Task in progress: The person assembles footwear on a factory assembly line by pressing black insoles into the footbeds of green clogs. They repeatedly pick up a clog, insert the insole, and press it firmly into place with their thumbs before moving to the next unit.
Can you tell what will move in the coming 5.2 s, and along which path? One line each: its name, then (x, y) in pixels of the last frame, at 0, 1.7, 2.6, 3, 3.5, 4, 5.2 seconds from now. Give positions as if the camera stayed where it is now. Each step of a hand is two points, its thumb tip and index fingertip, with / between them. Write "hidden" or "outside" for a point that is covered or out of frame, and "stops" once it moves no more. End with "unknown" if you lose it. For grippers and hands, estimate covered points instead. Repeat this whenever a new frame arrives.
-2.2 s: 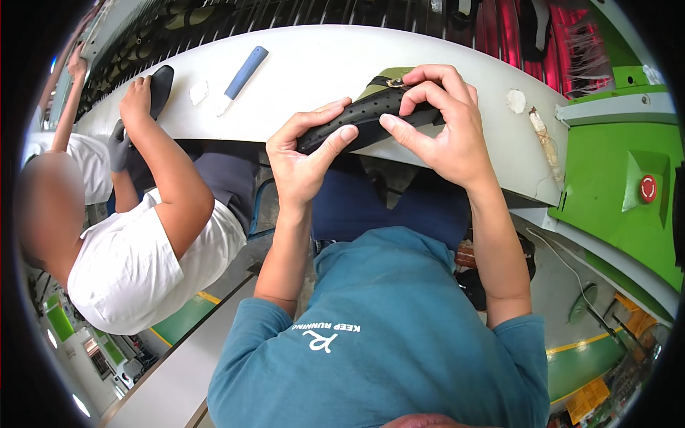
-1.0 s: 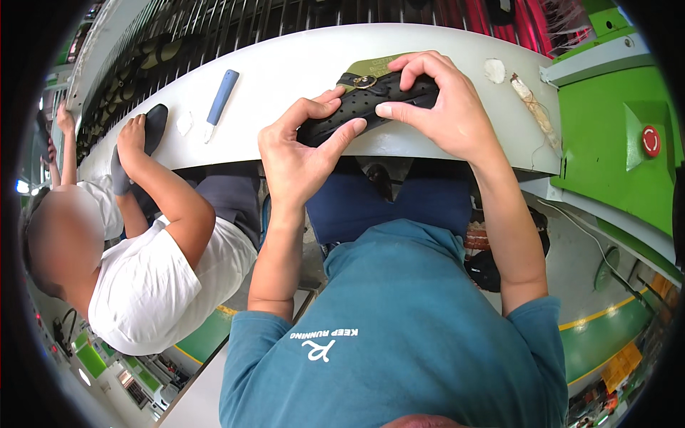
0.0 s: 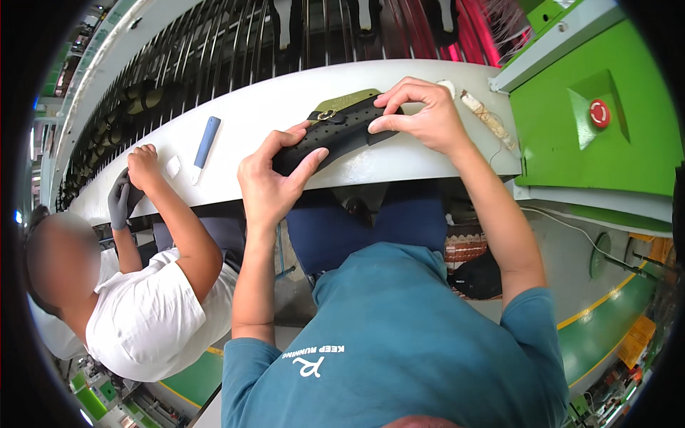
black perforated shoe on green last: (337, 128) (352, 106) (323, 151) (94, 55) outside stops
black perforated shoe on green last: (366, 15) (366, 15) (366, 15) (366, 15) (366, 15) (342, 3) (288, 97)
left hand: (321, 151)/(300, 143) (277, 80)/(300, 87) (261, 144)/(268, 134) unknown
right hand: (377, 127)/(389, 116) (330, 152)/(322, 103) (334, 149)/(330, 113) unknown

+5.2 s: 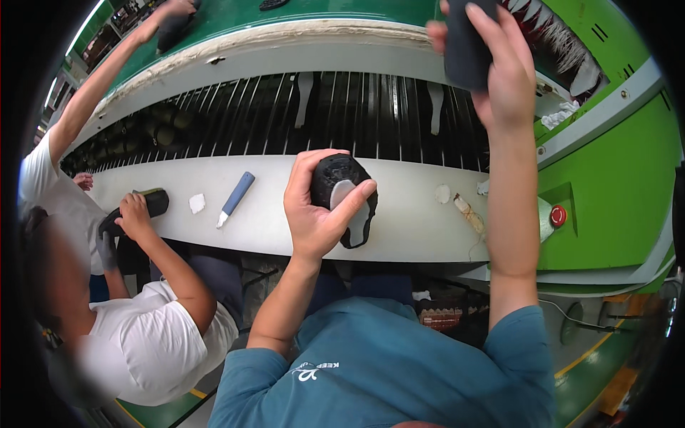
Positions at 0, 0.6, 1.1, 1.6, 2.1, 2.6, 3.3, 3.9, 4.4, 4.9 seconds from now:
black perforated shoe on green last: (345, 198) (340, 200) (342, 209) (340, 207) (339, 206) (342, 212) (339, 216) (331, 187) (342, 189) (349, 197)
black rubber sole: (469, 43) (378, 217) (356, 227) (356, 223) (355, 225) (354, 228) (351, 230) (360, 183) (373, 173) (376, 171)
left hand: (369, 183)/(338, 151) (343, 179)/(356, 155) (253, 183)/(353, 157) (254, 185)/(352, 161) (273, 180)/(352, 161) (332, 198)/(350, 165) (354, 203)/(360, 176) (301, 125)/(352, 120) (323, 117)/(352, 140) (340, 116)/(357, 125)
right hand: (483, 8)/(459, 3) (385, 215)/(377, 210) (360, 217)/(362, 225) (362, 219)/(364, 227) (361, 218)/(365, 227) (359, 222)/(363, 230) (362, 230)/(375, 238) (340, 157)/(358, 164) (357, 126)/(364, 142) (359, 124)/(371, 139)

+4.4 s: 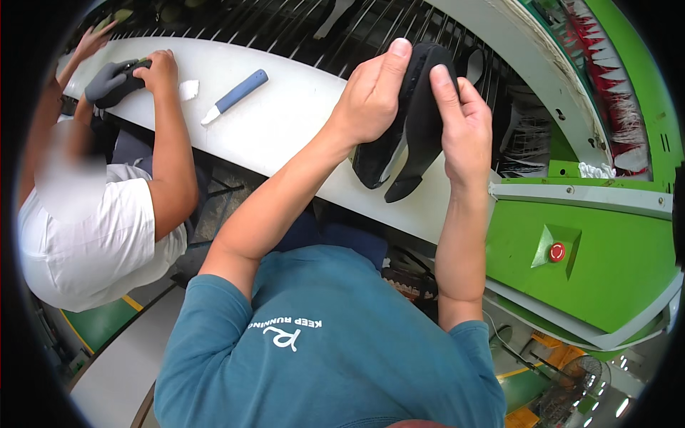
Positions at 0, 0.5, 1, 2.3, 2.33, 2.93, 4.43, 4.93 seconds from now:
black perforated shoe on green last: (385, 128) (386, 141) (374, 148) (347, 198) (357, 200) (388, 213) (382, 134) (391, 135)
black rubber sole: (422, 126) (423, 126) (382, 161) (336, 225) (348, 228) (387, 237) (418, 175) (422, 184)
left hand: (399, 42)/(411, 82) (420, 51)/(422, 69) (364, 135)/(380, 97) (366, 246)/(371, 178) (378, 260)/(384, 184) (399, 243)/(415, 196) (406, 130)/(383, 66) (411, 141)/(409, 73)
right hand: (435, 71)/(426, 90) (434, 70)/(430, 90) (401, 153)/(404, 156) (354, 219)/(383, 178) (356, 223)/(382, 161) (386, 255)/(380, 175) (398, 171)/(436, 159) (394, 165)/(426, 163)

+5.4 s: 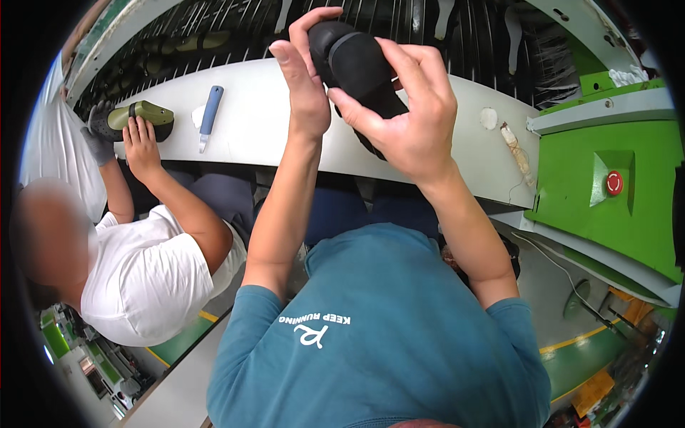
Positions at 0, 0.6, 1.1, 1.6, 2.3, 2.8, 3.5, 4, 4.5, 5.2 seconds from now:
black perforated shoe on green last: (353, 80) (360, 92) (357, 85) (352, 113) (342, 123) (340, 142) (347, 143) (352, 146) (357, 131) (384, 123)
black rubber sole: (369, 88) (373, 97) (376, 97) (369, 131) (357, 140) (342, 163) (348, 164) (353, 170) (357, 153) (383, 143)
left hand: (274, 45)/(332, 11) (275, 46)/(339, 21) (363, 73)/(339, 24) (351, 115)/(321, 48) (301, 119)/(297, 75) (300, 166)/(294, 131) (313, 149)/(293, 123) (345, 158)/(288, 127) (328, 122)/(295, 102) (347, 164)/(339, 121)
right hand: (342, 97)/(377, 49) (349, 95)/(377, 45) (351, 114)/(382, 60) (359, 104)/(372, 84) (326, 105)/(351, 84) (338, 168)/(358, 149) (373, 164)/(387, 139) (382, 162)/(400, 150) (375, 142)/(383, 120) (381, 152)/(417, 88)

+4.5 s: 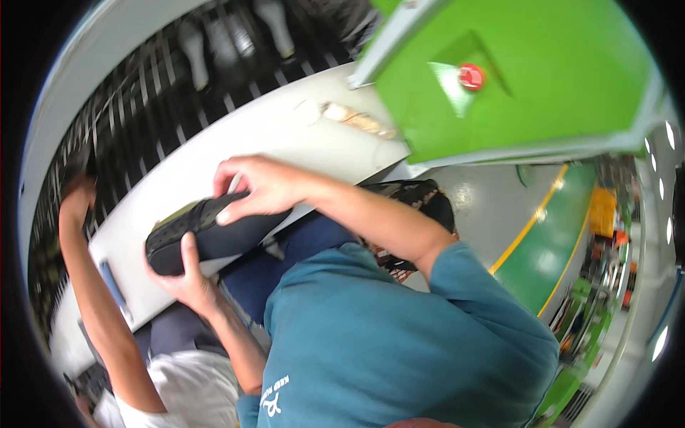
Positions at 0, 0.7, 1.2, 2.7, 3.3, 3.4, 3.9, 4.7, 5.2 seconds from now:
black perforated shoe on green last: (209, 223) (207, 204) (240, 202) (236, 190) (235, 174) (235, 172) (228, 170) (234, 177) (243, 235)
black rubber sole: (223, 240) (220, 220) (253, 218) (248, 209) (244, 190) (243, 189) (235, 187) (241, 189) (270, 273)
left hand: (183, 236)/(152, 238) (221, 258)/(189, 229) (235, 252)/(208, 230) (225, 215)/(200, 226) (215, 202)/(190, 194) (216, 200)/(194, 195) (190, 192)/(189, 200) (155, 263)/(177, 230) outside/(155, 321)
right hand: (226, 223)/(219, 195) (235, 229)/(206, 166) (245, 228)/(251, 202) (241, 197)/(248, 164) (237, 183)/(223, 153) (237, 181)/(226, 159) (221, 172)/(220, 147) (273, 140)/(261, 135) (337, 157)/(269, 124)

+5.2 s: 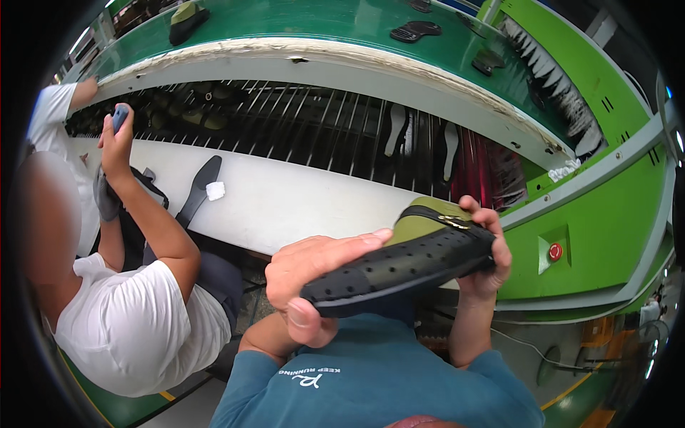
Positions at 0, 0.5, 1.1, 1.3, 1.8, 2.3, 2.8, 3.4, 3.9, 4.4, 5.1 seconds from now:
black perforated shoe on green last: (407, 257) (455, 144) (248, 5) stops
black rubber sole: (405, 289) (453, 154) (255, 13) stops
black perforated shoe on green last: (449, 150) (449, 150) (449, 150) (449, 150) (449, 150) (444, 160) (434, 197) (386, 129) (391, 194) (370, 224) (368, 216)
black rubber sole: (488, 62) (488, 62) (491, 57) (492, 56) (498, 64) (506, 68) (501, 66) (492, 65) (492, 62) (516, 81) (479, 62)
left hand: (300, 309)/(372, 238) (319, 183)/(356, 139) (342, 216)/(337, 202) (342, 214)/(338, 201) (383, 196)/(383, 182) (442, 182)/(446, 157) (415, 220)/(433, 174) (404, 159)/(357, 93) (381, 208)/(358, 173) (371, 218)/(376, 206) (385, 202)/(365, 170)
right hand: (500, 245)/(474, 213) (557, 180)/(540, 142) (425, 34)/(440, 15) (490, 72)/(490, 64) (497, 79)/(494, 73) (496, 80)/(494, 73) (495, 80)/(493, 75) (496, 81)/(494, 76) (496, 78)/(498, 72) unknown

